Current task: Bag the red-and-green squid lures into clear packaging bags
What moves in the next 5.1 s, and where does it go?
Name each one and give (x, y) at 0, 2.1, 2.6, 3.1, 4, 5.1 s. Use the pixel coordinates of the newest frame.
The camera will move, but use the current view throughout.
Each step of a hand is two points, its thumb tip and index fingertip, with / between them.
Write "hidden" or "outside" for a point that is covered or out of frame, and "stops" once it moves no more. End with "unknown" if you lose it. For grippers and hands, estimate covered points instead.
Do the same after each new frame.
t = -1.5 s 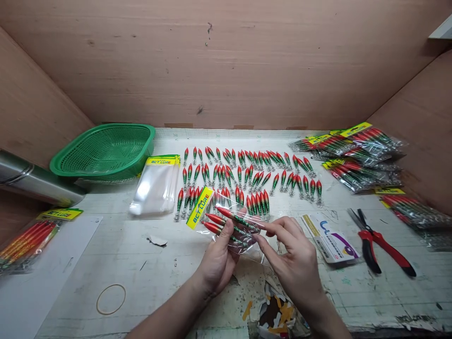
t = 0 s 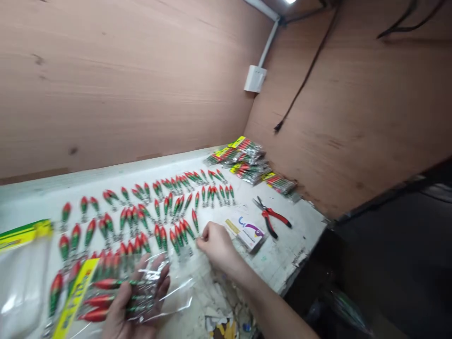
clear packaging bag with yellow header: (120, 297) hidden hidden (132, 288) (142, 291) (152, 286)
red-and-green squid lure: (120, 283) hidden hidden (133, 271) (148, 274) (157, 276)
red-and-green squid lure: (196, 222) (190, 229) (193, 229) (219, 224) (147, 274) (166, 265)
right hand: (201, 241)/(202, 239) (191, 249)/(195, 234) (200, 249)/(202, 236) (235, 234)/(231, 227) (188, 279)/(168, 268) (189, 278)/(190, 271)

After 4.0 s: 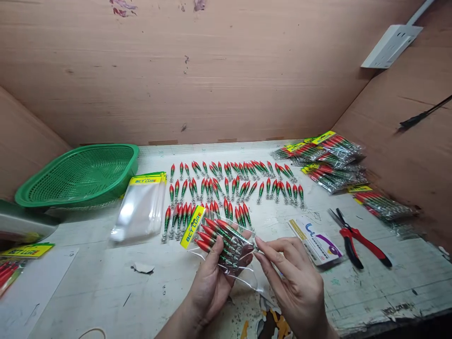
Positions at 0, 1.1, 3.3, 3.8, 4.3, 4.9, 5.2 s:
red-and-green squid lure: (247, 216) (247, 216) (247, 216) (243, 227) (239, 239) stops
left hand: (222, 235)/(234, 227) (232, 241)/(243, 236) unknown
right hand: (265, 255)/(255, 237) (264, 255)/(267, 250) unknown

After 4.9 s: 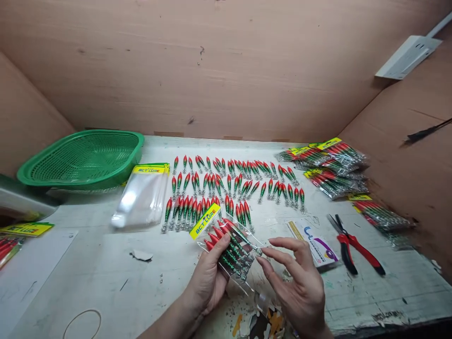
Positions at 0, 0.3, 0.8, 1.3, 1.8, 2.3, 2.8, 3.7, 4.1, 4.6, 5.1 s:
clear packaging bag with yellow header: (225, 244) (226, 242) (226, 244) (225, 243) (224, 244) (222, 241) (222, 242) (246, 259) (283, 242) (277, 235) (278, 235)
red-and-green squid lure: (242, 235) (240, 235) (241, 237) (239, 234) (242, 239) (238, 234) (237, 233) (256, 254) (291, 245) (285, 237) (286, 238)
left hand: (229, 235)/(232, 227) (229, 235)/(231, 227) (233, 235)/(233, 227) (233, 236)/(233, 229) (227, 232)/(230, 225) (229, 233)/(229, 224) (230, 234)/(229, 224) (257, 253)/(256, 247) (297, 241)/(290, 240) (267, 268)/(274, 260) (268, 261)/(259, 245)
right hand: (267, 258)/(265, 252) (266, 258)/(264, 254) (264, 258)/(263, 253) (262, 256)/(262, 250) (266, 261)/(267, 253) (264, 256)/(261, 250) (260, 254)/(262, 249) (281, 291)/(275, 287) (304, 271)/(302, 273) (291, 263)/(287, 269) (272, 278)/(270, 279)

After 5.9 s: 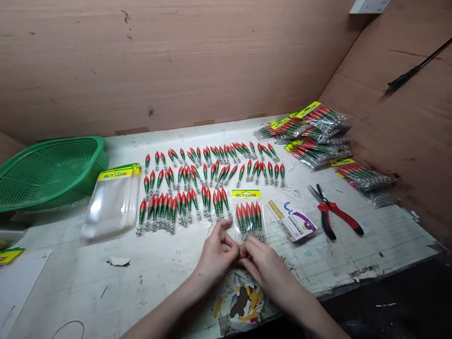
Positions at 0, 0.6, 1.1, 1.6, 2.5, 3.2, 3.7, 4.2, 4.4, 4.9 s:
clear packaging bag with yellow header: (249, 218) (249, 220) (253, 216) (251, 219) (248, 226) (246, 226) (252, 234) (357, 172) stops
red-and-green squid lure: (259, 218) (259, 220) (263, 216) (262, 218) (260, 224) (260, 225) (274, 229) hidden hidden hidden
left hand: (240, 247)/(232, 225) (228, 249)/(237, 236) (240, 256)/(247, 254) (237, 248)/(246, 252) (236, 239)/(236, 248) (233, 235)/(235, 236) (262, 241)/(255, 245) (234, 250)/(238, 243) (232, 249)/(238, 241) (96, 201)/(86, 209)
right hand: (243, 256)/(244, 265) (354, 259)/(353, 256) (276, 258)/(264, 253) (279, 253)/(270, 254) (271, 240)/(267, 247) (268, 236)/(267, 238) (273, 242)/(271, 232) unknown

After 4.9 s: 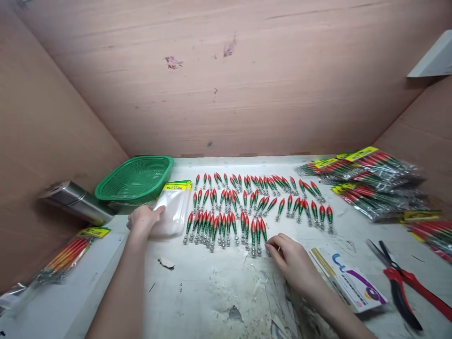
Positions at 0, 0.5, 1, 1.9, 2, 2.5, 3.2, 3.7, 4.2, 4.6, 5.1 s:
clear packaging bag with yellow header: (169, 207) (151, 186) (222, 217) (218, 222) (221, 224) (229, 232) (226, 233) (233, 241) (236, 242) (236, 236) (242, 244)
red-and-green squid lure: (264, 232) (264, 232) (294, 240) (266, 266) (264, 268) (253, 249) (252, 254) (253, 250) (245, 246) (242, 244) (251, 248)
left hand: (163, 205)/(157, 210) (157, 199)/(155, 198) (235, 228)/(230, 230) (235, 233)/(226, 226) (234, 231)/(226, 225) (240, 235)/(233, 231) (235, 230)/(244, 233) (254, 247)/(250, 235) (240, 237)/(246, 233) (247, 243)/(252, 235) (233, 231)/(252, 230)
right hand: (270, 242)/(269, 251) (269, 251)/(274, 255) (311, 273)/(316, 273) (291, 301)/(288, 298) (293, 303)/(289, 300) (275, 275)/(270, 266) (268, 270)/(258, 255) (266, 262)/(256, 249) (260, 265)/(253, 252) (268, 264)/(262, 253) (271, 263)/(259, 249)

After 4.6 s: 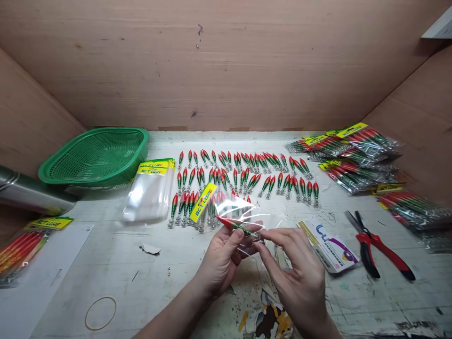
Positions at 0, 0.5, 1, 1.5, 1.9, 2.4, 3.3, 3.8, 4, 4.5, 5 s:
clear packaging bag with yellow header: (227, 218) (233, 224) (223, 219) (221, 216) (203, 210) (199, 207) (209, 214) (224, 218) (223, 219) (202, 211) (206, 213)
red-and-green squid lure: (235, 226) (244, 229) (219, 229) (216, 228) (196, 221) (191, 219) (199, 217) (215, 224) (215, 225) (191, 217) (198, 219)
red-and-green squid lure: (249, 207) (249, 207) (249, 207) (249, 207) (249, 207) (250, 208) (288, 235) (238, 215) (233, 210) (197, 210) (204, 214)
red-and-green squid lure: (244, 208) (244, 208) (244, 208) (244, 208) (244, 208) (244, 208) (244, 208) (244, 208) (244, 208) (246, 210) (288, 230)
left hand: (241, 225)/(245, 216) (225, 213)/(245, 210) (227, 217)/(237, 209) (226, 217)/(238, 206) (208, 209)/(221, 194) (198, 206)/(213, 191) (205, 206)/(217, 193) (227, 215)/(240, 204) (229, 217)/(238, 203) (192, 203)/(203, 188) (200, 206)/(211, 191)
right hand: (264, 245)/(259, 235) (266, 244)/(255, 231) (242, 249)/(236, 240) (240, 246)/(247, 248) (258, 242)/(259, 238) (251, 225)/(253, 230) (315, 267)/(319, 259) (256, 240)/(249, 237) (255, 236)/(246, 229) (248, 223)/(253, 227) (303, 254)/(303, 248)

